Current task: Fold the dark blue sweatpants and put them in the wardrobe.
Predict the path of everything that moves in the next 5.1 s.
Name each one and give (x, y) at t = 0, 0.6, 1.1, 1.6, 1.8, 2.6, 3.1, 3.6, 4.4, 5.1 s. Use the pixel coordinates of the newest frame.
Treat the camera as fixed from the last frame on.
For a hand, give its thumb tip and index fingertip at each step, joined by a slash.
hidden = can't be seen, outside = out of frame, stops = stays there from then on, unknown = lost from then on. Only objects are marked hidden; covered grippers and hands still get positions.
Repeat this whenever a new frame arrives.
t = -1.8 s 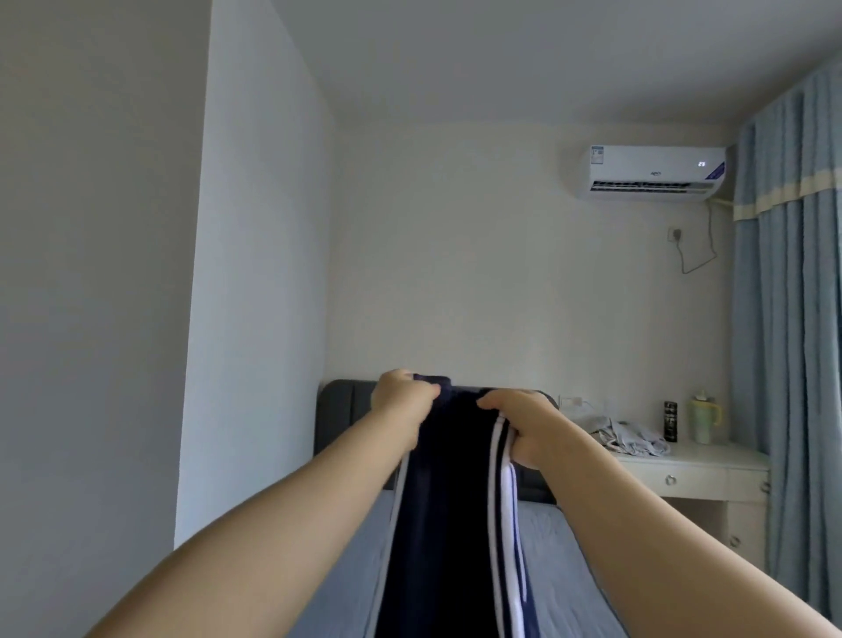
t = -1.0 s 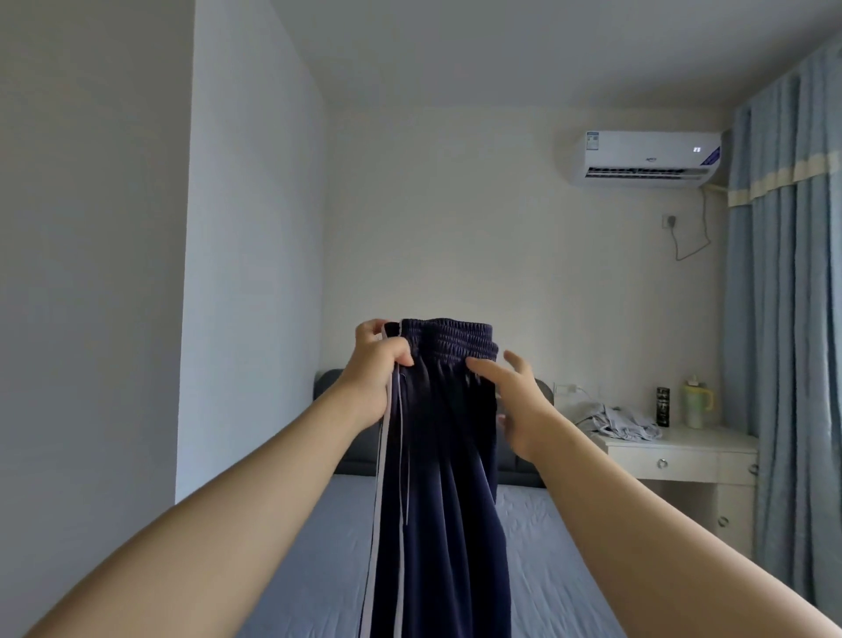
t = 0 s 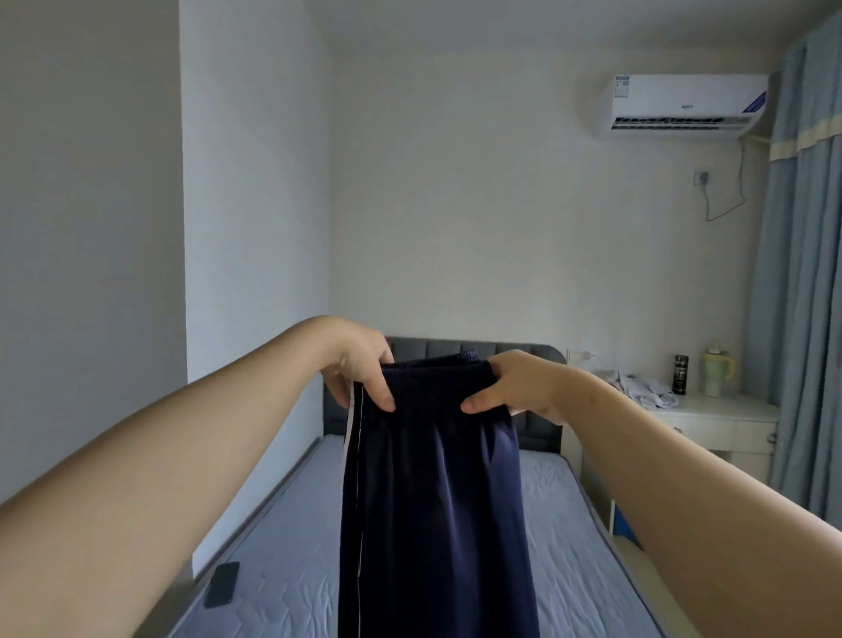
dark blue sweatpants with white stripes: (437, 506) (439, 430) (405, 475) outside outside outside outside outside outside outside
left hand: (390, 408)/(396, 392) (407, 281)/(396, 269) (386, 369)/(372, 347) outside outside unknown
right hand: (460, 410)/(452, 393) (464, 295)/(463, 300) (447, 380)/(450, 386) outside outside unknown

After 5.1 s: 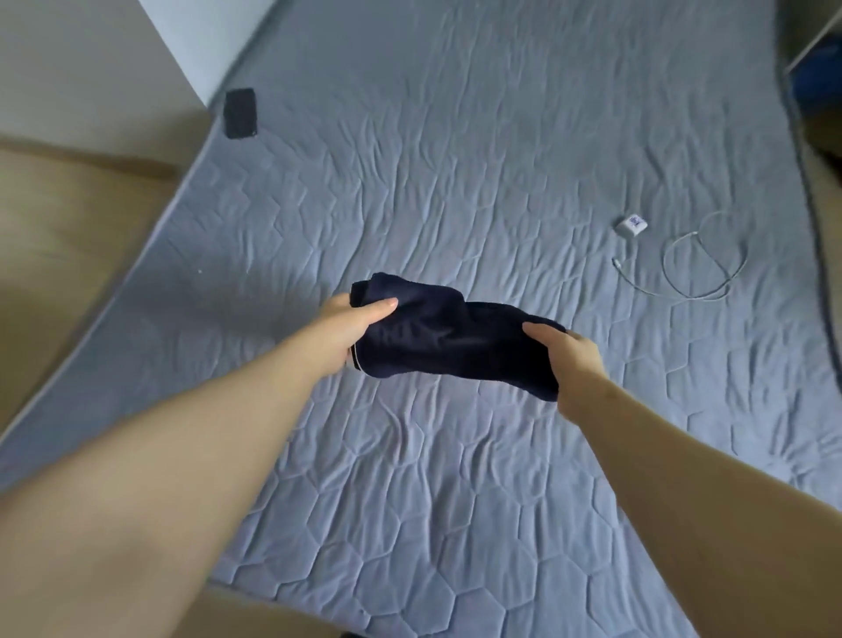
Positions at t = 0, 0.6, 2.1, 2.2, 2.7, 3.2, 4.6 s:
dark blue sweatpants with white stripes: (454, 337) (435, 495) (419, 538) (409, 525) (185, 405) hidden hidden
left hand: (397, 301)/(388, 299) (386, 557)/(384, 537) (392, 489)/(382, 489) (378, 473)/(366, 473) (16, 311)/(46, 361) unknown
right hand: (523, 322)/(532, 328) (475, 544)/(483, 542) (460, 501)/(465, 498) (452, 480)/(458, 477) (247, 287)/(286, 287) unknown

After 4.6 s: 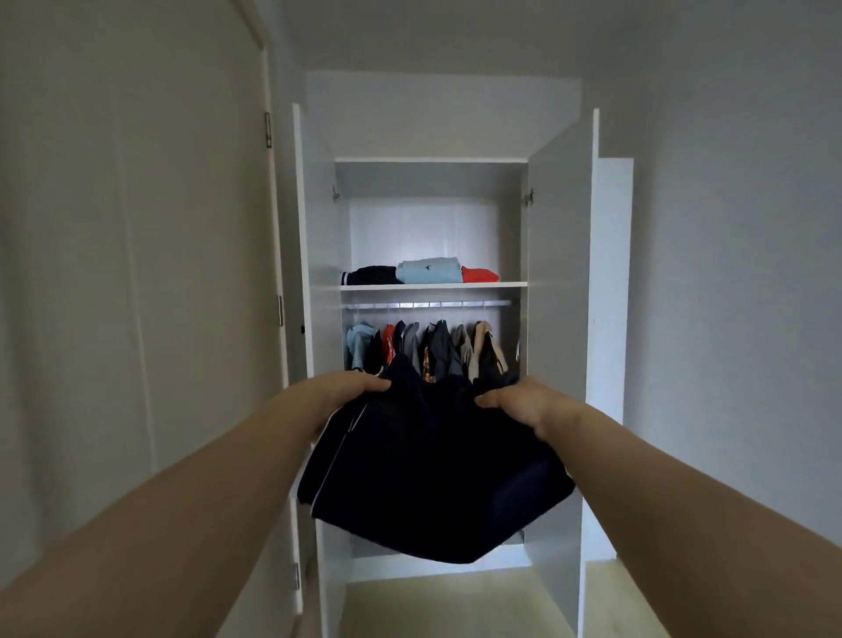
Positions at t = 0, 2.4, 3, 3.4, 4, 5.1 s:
dark blue sweatpants with white stripes: (434, 463) (372, 262) (374, 272) (376, 276) (373, 271) (369, 270)
left hand: (394, 387)/(386, 404) (351, 251)/(350, 250) (364, 265)/(363, 265) (363, 274)/(360, 277) (366, 270)/(363, 273) (360, 278)/(360, 282)
right hand: (472, 400)/(482, 400) (388, 255)/(388, 259) (380, 265)/(378, 266) (382, 271)/(382, 272) (383, 270)/(384, 273) (386, 287)/(384, 290)

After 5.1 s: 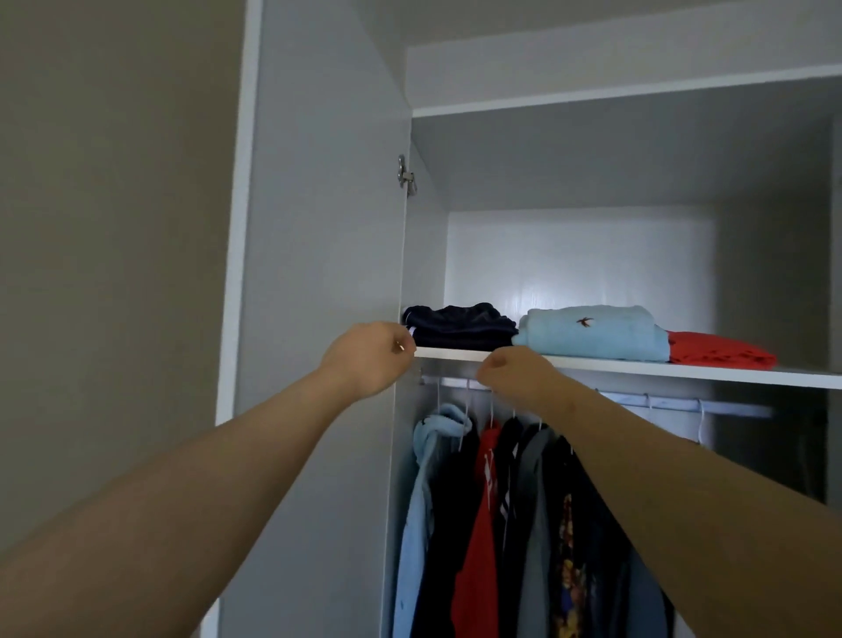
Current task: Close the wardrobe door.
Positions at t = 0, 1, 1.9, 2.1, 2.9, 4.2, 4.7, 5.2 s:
white wardrobe door with black knob: (316, 329) (329, 374) (489, 355) (485, 360) (494, 342) (489, 375) stops
white wardrobe door with black knob: hidden hidden outside outside outside outside outside (815, 420)
left hand: (408, 339)/(411, 350) (334, 382)/(323, 325) (611, 399)/(577, 341) (603, 386)/(578, 342) (628, 393)/(607, 343) outside outside (631, 440)/(650, 417)
right hand: (481, 369)/(475, 377) (403, 396)/(402, 394) (678, 430)/(672, 430) (673, 432)/(669, 432) (688, 427)/(679, 428) outside outside (739, 493)/(732, 487)

